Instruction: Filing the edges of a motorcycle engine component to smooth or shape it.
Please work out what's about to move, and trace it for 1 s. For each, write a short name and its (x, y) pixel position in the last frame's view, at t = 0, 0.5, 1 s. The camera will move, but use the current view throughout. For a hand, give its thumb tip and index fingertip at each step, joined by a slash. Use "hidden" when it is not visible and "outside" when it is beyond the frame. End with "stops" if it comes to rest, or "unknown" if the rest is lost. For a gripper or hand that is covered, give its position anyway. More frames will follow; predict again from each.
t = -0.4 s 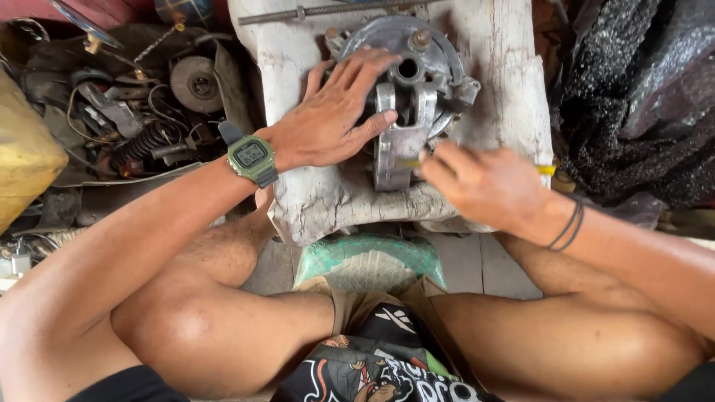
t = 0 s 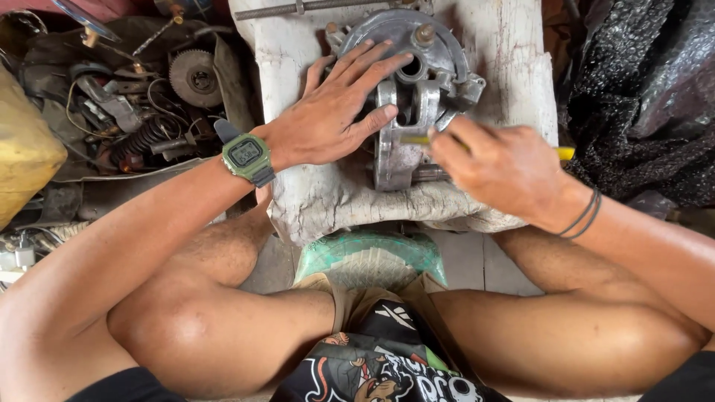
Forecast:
yellow-handled hand file: (487, 146) (480, 176) (494, 148)
right hand: (441, 143)/(442, 134) (439, 173)/(431, 160) (437, 135)/(448, 138)

